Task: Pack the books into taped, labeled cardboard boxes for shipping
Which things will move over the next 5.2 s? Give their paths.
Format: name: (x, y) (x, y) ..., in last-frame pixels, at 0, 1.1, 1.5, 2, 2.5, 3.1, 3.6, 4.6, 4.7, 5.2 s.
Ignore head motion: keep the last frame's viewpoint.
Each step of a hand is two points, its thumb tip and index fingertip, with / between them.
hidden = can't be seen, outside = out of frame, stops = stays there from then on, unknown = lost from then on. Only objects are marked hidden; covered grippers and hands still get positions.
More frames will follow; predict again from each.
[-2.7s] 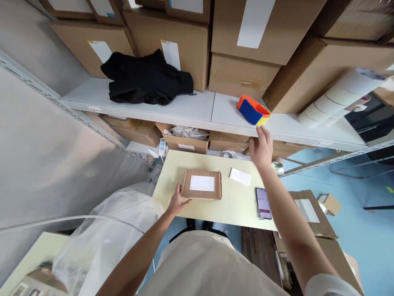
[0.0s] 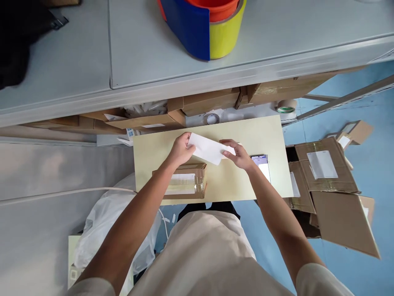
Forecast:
white adhesive shipping label: (208, 149) (217, 154) (222, 158) (208, 154) outside hidden hidden hidden outside outside
left hand: (194, 148)/(198, 138) (213, 137)/(213, 140) (229, 160)/(229, 147) (211, 141)/(211, 140) (171, 223)/(173, 197) (136, 268)/(142, 246) (131, 275)/(140, 268) outside/(130, 280) (120, 288)/(134, 280) (122, 284)/(136, 280)
right hand: (224, 153)/(220, 146) (235, 155)/(233, 153) (234, 155)/(232, 157) (245, 152)/(238, 141) (200, 207)/(195, 201) (145, 270)/(134, 260) (143, 266)/(138, 257) (127, 291)/(118, 286) (126, 292)/(121, 285) (134, 286)/(129, 273)

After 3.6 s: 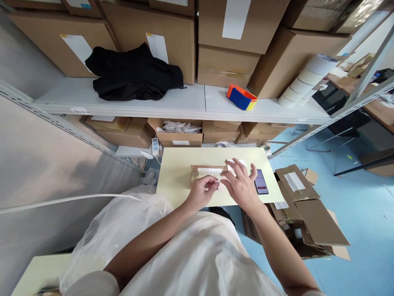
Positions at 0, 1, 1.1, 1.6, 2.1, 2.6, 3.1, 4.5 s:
white adhesive shipping label: (223, 175) (214, 182) (210, 183) (204, 180) (203, 180) (212, 177) (228, 175) (233, 183)
white label backing paper: hidden hidden hidden hidden hidden (190, 176) (182, 132) hidden
left hand: (220, 183)/(219, 186) (218, 186)/(217, 189) (217, 187)/(218, 191) (215, 188)/(217, 193) (208, 191)/(209, 194) (179, 174)/(178, 178) (175, 136)/(177, 139) (222, 185)/(218, 179)
right hand: (225, 180)/(220, 177) (219, 190)/(215, 186) (219, 190)/(215, 187) (220, 191)/(214, 188) (211, 191)/(209, 190) (226, 178)/(226, 181) (236, 181)/(236, 184) (244, 178)/(242, 181)

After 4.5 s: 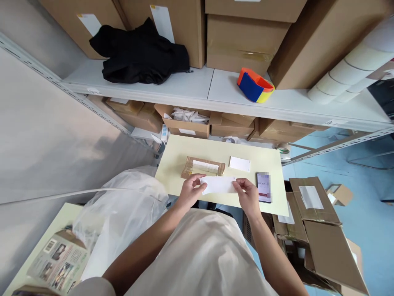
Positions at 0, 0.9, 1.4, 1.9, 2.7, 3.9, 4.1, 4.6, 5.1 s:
small taped cardboard box: (203, 169) (203, 170) (203, 169) (202, 170) (202, 169) outside outside hidden hidden
white adhesive shipping label: (218, 184) (202, 167) (200, 165) (198, 167) (201, 167) outside outside hidden hidden
left hand: (207, 184)/(206, 177) (191, 171)/(185, 163) (189, 170)/(186, 162) (193, 177)/(195, 163) (192, 174)/(189, 167) (332, 222)/(331, 211) (273, 202)/(271, 198) (210, 196)/(210, 193) (213, 185)/(212, 179)
right hand: (234, 182)/(233, 184) (217, 172)/(221, 167) (218, 173)/(221, 166) (209, 181)/(218, 168) (216, 179)/(221, 174) unknown

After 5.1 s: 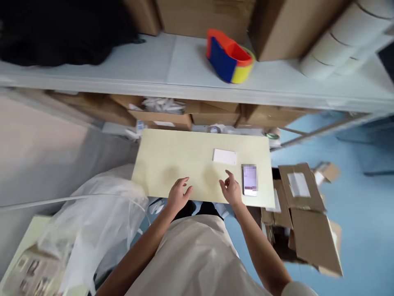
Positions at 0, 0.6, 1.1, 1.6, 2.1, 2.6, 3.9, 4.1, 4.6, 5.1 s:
yellow book: hidden outside outside outside outside outside (131, 265) (156, 235) (168, 195) (177, 180)
left hand: (191, 187)/(190, 180) (90, 266)/(89, 259) outside outside outside outside (107, 275)/(112, 275) (131, 245)/(138, 243) (148, 207)/(157, 203) (161, 192)/(166, 190)
right hand: (222, 181)/(227, 171) (112, 233)/(106, 217) outside outside outside outside (129, 243)/(133, 223) (165, 211)/(171, 198) (180, 193)/(185, 188) (195, 167)/(198, 165)

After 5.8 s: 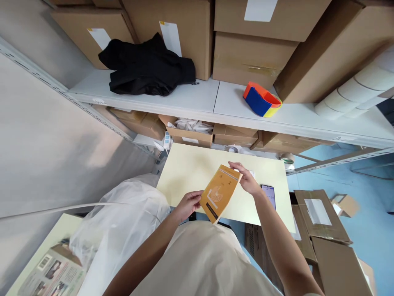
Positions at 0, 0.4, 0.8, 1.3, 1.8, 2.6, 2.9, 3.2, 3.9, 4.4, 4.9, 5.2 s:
yellow book: (220, 193) (220, 185) (218, 185) (222, 187) (220, 186) (216, 185) (216, 183) (200, 170) (182, 158) stops
right hand: (232, 176)/(230, 166) (230, 171)/(231, 172) (238, 173)/(236, 168) (243, 175)/(240, 169) (235, 172)/(234, 173) (228, 193)/(226, 191) (225, 189)/(224, 188) (206, 172)/(208, 171) (188, 160)/(188, 159) (189, 160)/(189, 159) (189, 174)/(190, 171) (197, 186)/(199, 185)

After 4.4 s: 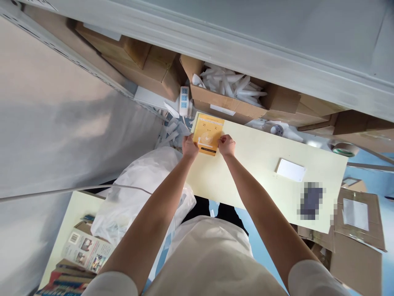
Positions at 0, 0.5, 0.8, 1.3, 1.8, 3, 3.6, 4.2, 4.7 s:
orange and blue tape dispenser: outside outside outside outside outside (297, 204) (318, 220) (299, 254) hidden
left hand: (195, 144)/(194, 135) (209, 154)/(204, 142) (239, 176)/(239, 168) outside unknown
right hand: (219, 141)/(219, 139) (222, 164)/(223, 159) (242, 190)/(241, 185) outside outside (287, 209)/(292, 200) (289, 224)/(283, 213) (209, 241)/(202, 234) (158, 280)/(155, 275)

